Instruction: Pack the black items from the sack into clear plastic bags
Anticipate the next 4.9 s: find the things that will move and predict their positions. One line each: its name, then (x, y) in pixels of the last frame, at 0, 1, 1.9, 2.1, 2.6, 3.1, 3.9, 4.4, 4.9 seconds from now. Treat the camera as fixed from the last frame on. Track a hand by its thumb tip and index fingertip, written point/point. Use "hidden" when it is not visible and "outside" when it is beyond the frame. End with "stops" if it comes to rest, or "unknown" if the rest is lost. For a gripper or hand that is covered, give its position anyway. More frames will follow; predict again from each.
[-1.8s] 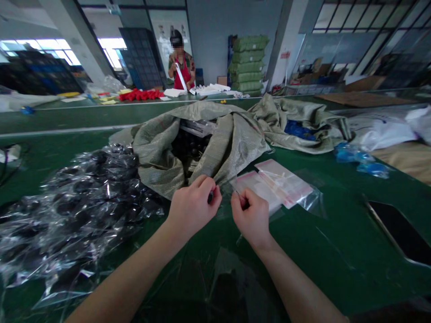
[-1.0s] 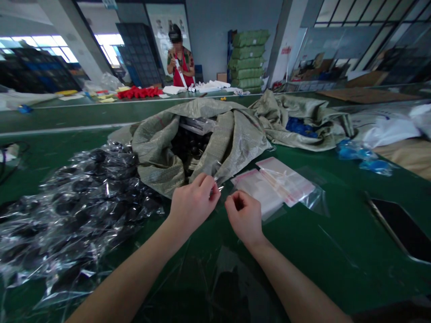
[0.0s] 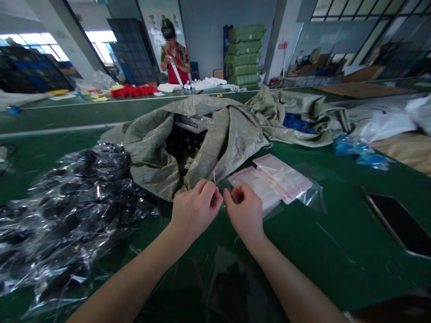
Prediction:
black rounded plastic piece: hidden (207, 191) (215, 185) (216, 184) (215, 188) (217, 188) hidden hidden (213, 191)
clear self-seal plastic bag: (222, 188) (195, 172) (199, 173) (200, 173) (201, 175) (205, 176) (209, 176) (215, 191) (212, 188)
left hand: (213, 190)/(210, 197) (191, 180)/(189, 182) (201, 182)/(198, 185) (201, 182)/(198, 185) (207, 183)/(201, 186) (213, 189)/(208, 190) (218, 195)/(215, 193) (214, 189)/(211, 193) (203, 184)/(201, 190)
right hand: (231, 192)/(235, 197) (215, 198)/(211, 187) (218, 195)/(223, 184) (217, 197)/(223, 184) (216, 197)/(218, 182) (217, 196)/(216, 181) (220, 195)/(215, 180) (218, 195)/(212, 184) (219, 176)/(223, 171)

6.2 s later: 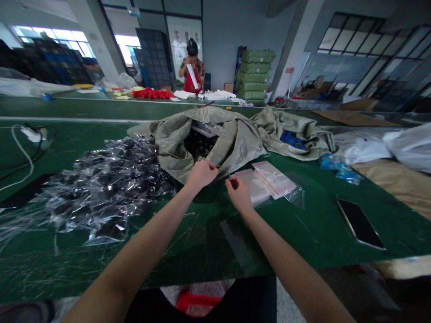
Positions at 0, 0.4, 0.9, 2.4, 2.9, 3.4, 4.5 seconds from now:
black rounded plastic piece: (220, 182) (225, 186) (227, 196) (222, 192) (221, 191) (220, 189) (227, 194)
clear self-seal plastic bag: (222, 179) (225, 181) (227, 190) (223, 187) (222, 186) (224, 184) (228, 192)
left hand: (214, 170)/(213, 172) (215, 173)/(214, 175) (222, 199)/(219, 196) (217, 189)/(214, 190) (218, 179)/(215, 181) unknown
right hand: (228, 181)/(228, 184) (234, 174)/(236, 178) (233, 176)/(235, 181) (228, 182)/(228, 183) (231, 181)/(233, 183) (234, 177)/(234, 179) (239, 177)/(234, 176)

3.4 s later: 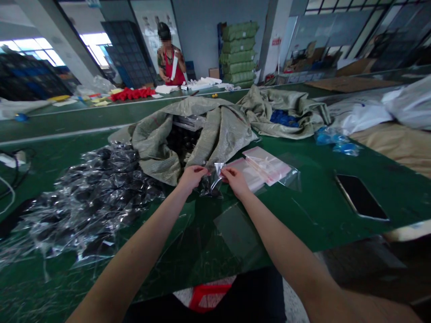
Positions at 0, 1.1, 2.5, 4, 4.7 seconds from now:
black rounded plastic piece: (209, 186) (217, 190) (215, 187) (219, 184) (213, 188)
clear self-seal plastic bag: (212, 179) (218, 187) (216, 185) (218, 179) (212, 184)
right hand: (221, 170)/(222, 172) (227, 170)/(222, 169) (225, 170)/(220, 170) (229, 165)/(228, 167) (224, 169)/(223, 168)

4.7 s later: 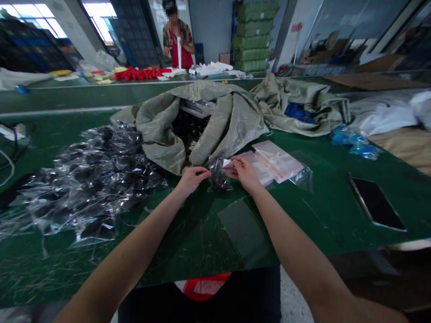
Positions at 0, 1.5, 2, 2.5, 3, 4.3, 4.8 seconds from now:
right hand: (233, 160)/(232, 160) (226, 178)/(226, 179) (226, 170)/(226, 171) (228, 169)/(229, 168) stops

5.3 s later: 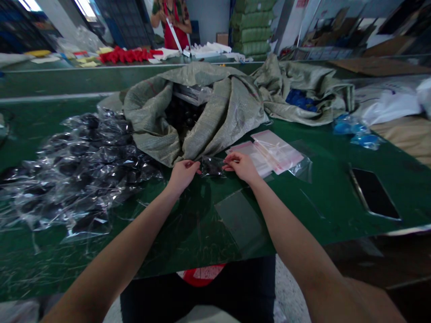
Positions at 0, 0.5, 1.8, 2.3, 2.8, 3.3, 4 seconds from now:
left hand: (201, 163)/(199, 169) (206, 160)/(204, 164) (207, 169)/(205, 175) (206, 171)/(206, 174) (206, 171)/(207, 175) (208, 172)/(205, 176) (207, 166)/(203, 168)

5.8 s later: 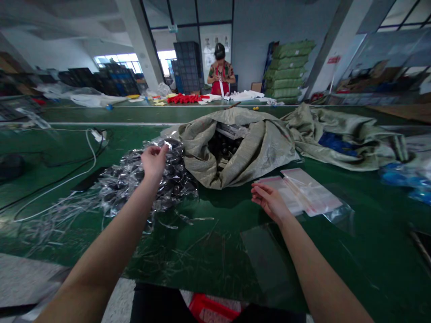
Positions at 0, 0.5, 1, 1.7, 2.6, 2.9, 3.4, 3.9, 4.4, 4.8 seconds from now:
black rounded plastic piece: hidden hidden hidden (233, 179) (248, 192) (245, 188) hidden hidden hidden (244, 199)
clear self-seal plastic bag: hidden (272, 188) (273, 191) (264, 192) (256, 189) (252, 190) (251, 192) (250, 190) (250, 187) (248, 193)
left hand: (188, 151)/(185, 162) (211, 151)/(209, 152) (230, 146)/(224, 148) (245, 183)/(244, 178) (252, 191)/(251, 190) (254, 193)/(250, 183) (244, 185)/(240, 186) stops
right hand: (256, 188)/(254, 185) (265, 186)/(266, 186) (275, 193)/(275, 196) (270, 184)/(272, 192) (257, 184)/(256, 182) (257, 185)/(253, 183) (254, 189)/(257, 186) (250, 198)/(247, 183) (253, 201)/(247, 183) (257, 195)/(253, 194)

